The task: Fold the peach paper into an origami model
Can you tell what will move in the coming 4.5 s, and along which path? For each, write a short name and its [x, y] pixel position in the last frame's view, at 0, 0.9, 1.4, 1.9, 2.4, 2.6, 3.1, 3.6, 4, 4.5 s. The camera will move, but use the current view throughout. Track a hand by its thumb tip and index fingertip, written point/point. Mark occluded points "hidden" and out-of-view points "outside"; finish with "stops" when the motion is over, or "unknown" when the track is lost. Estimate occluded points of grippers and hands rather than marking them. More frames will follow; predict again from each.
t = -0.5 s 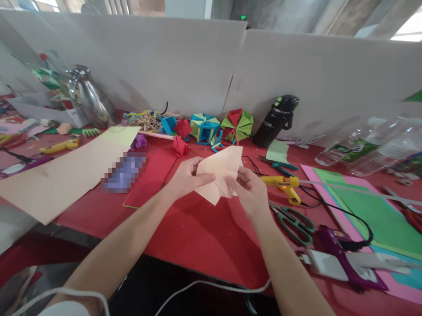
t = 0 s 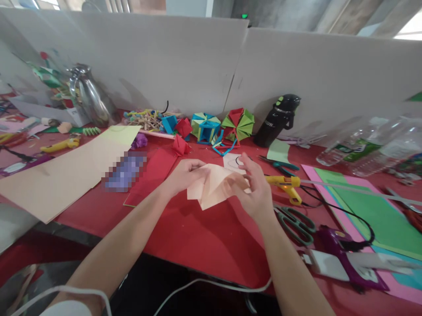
folded peach paper: [214, 185] [213, 204] [212, 191] [203, 165] [221, 178] [222, 172] [227, 172] [221, 180] [221, 186] [219, 187]
left hand: [212, 170]/[211, 173] [219, 180]/[214, 190] [213, 169]/[212, 175] [208, 168]/[208, 173] [222, 186]/[223, 188] [217, 173]/[222, 176] [217, 178]/[211, 167] [216, 177]/[213, 165] [217, 178]/[218, 176] [216, 178]/[220, 175]
right hand: [230, 181]/[240, 156] [225, 188]/[217, 184] [226, 182]/[223, 174] [227, 206]/[233, 156] [213, 188]/[220, 176] [221, 180]/[225, 173] [224, 179]/[225, 173] [222, 179]/[225, 166] [226, 178]/[230, 164] [225, 179]/[226, 164]

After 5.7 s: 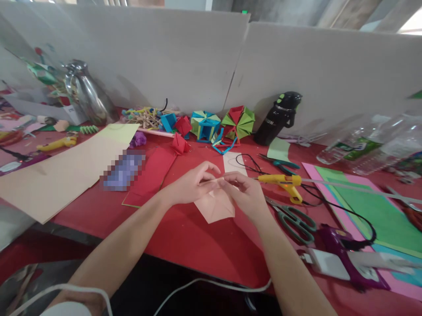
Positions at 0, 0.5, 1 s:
folded peach paper: [216, 202] [216, 195] [215, 192]
left hand: [223, 184]/[221, 176] [219, 180]/[222, 175] [217, 174]/[220, 172]

